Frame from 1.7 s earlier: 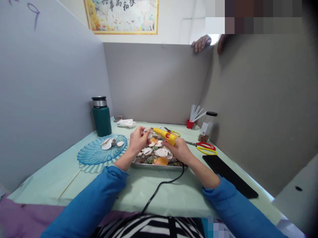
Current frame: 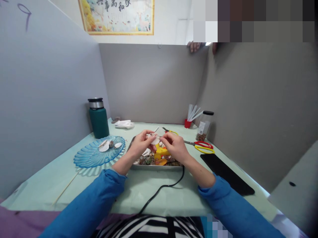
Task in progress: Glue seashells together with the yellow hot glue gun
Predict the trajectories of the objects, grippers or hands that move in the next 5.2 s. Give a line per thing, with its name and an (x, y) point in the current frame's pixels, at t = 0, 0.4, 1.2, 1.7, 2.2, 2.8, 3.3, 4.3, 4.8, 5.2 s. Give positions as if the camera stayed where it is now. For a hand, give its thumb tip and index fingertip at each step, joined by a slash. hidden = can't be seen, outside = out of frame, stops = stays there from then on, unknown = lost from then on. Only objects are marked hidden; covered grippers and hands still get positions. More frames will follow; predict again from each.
left hand: (157, 136)/(155, 135) (159, 138)/(157, 140) (159, 138)/(159, 141) (158, 137)/(158, 141) (158, 137)/(158, 140) (156, 136)/(157, 140) (158, 137)/(158, 141) stops

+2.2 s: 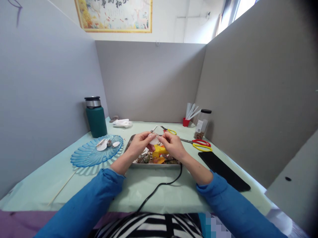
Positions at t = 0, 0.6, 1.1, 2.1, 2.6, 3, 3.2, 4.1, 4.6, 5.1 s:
left hand: (156, 135)/(157, 139) (154, 134)/(155, 138) (156, 135)/(156, 139) (156, 136)/(157, 140) (156, 136)/(157, 141) (156, 136)/(157, 140) (155, 134)/(156, 139) (156, 136)/(155, 132) (156, 138)/(155, 134) (157, 140)/(156, 137)

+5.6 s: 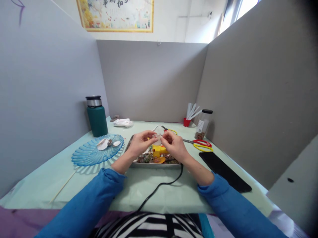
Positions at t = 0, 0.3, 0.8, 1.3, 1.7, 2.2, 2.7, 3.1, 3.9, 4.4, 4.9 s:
yellow hot glue gun: (160, 151) (160, 151) (160, 151) (160, 151) (160, 151) (160, 151) (160, 151) (160, 151) (160, 150) (166, 129) (164, 132)
white seashell craft piece: (158, 140) (157, 141) (157, 143) (158, 143) (158, 143) (157, 143) (157, 144) (156, 143) (151, 137) (148, 134) (148, 135)
left hand: (158, 139)/(157, 135) (157, 138)/(157, 136) (158, 141)/(159, 140) (158, 140)/(159, 139) (159, 141)/(160, 139) (159, 140)/(159, 139) (160, 140)/(158, 140) (159, 138)/(157, 138) (152, 133)/(148, 138) (149, 131)/(146, 136) (148, 131)/(147, 135)
right hand: (162, 139)/(163, 141) (160, 139)/(162, 141) (161, 138)/(162, 140) (161, 137)/(162, 140) (161, 137)/(162, 140) (162, 136)/(162, 139) (159, 139)/(160, 141) (158, 139)/(159, 141) (166, 154)/(165, 148) (168, 134)/(166, 132) (161, 141)/(158, 139)

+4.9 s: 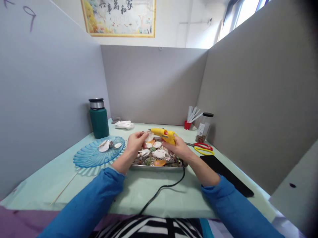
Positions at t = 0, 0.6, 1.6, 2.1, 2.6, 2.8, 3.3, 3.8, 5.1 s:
right hand: (162, 143)/(159, 141) (164, 147)/(161, 144) stops

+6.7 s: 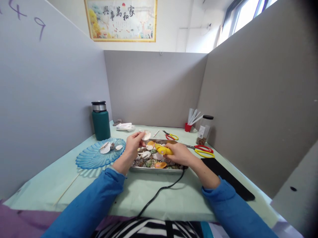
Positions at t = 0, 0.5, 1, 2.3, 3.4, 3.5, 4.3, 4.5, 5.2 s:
white seashell craft piece: (147, 136) (156, 143) (158, 145) (158, 146) (157, 146) (157, 146) (158, 144) (158, 144) (148, 136)
left hand: (147, 132)/(146, 135) (156, 138)/(156, 141) (159, 141)/(160, 144) (160, 143)/(160, 146) (156, 139)/(157, 146) (156, 139)/(157, 147) (156, 138)/(160, 142) (157, 141)/(159, 142) (149, 132)/(148, 135)
right hand: (165, 155)/(165, 152) (164, 143)/(164, 145) (164, 144)/(165, 148) (165, 146)/(166, 150) (164, 145)/(166, 149) (164, 146)/(166, 149) (165, 143)/(167, 148) (164, 143)/(166, 148) (166, 149)/(169, 150)

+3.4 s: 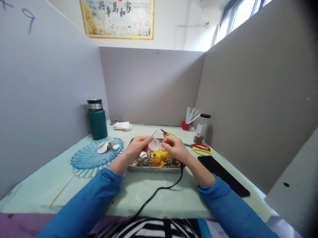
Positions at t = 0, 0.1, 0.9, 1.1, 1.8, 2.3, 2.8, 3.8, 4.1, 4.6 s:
yellow hot glue gun: (160, 155) (160, 155) (160, 155) (160, 155) (161, 143) (170, 135) (166, 137) (164, 139) (162, 141) (162, 142)
white seashell craft piece: (155, 145) (154, 145) (156, 143) (156, 143) (146, 135) (146, 134) (148, 133) (149, 136) stops
left hand: (154, 138)/(155, 145) (154, 138)/(155, 146) (154, 137)/(158, 141) (155, 140)/(156, 141) (146, 131)/(145, 134) (145, 131)/(146, 132) (145, 132)/(147, 133) (148, 133)/(149, 136) stops
right hand: (162, 144)/(164, 148) (162, 145)/(164, 148) (163, 141)/(165, 147) (162, 142)/(164, 147) (164, 148)/(167, 148) (162, 140)/(162, 139) (161, 143)/(162, 144) (160, 144)/(162, 146) stops

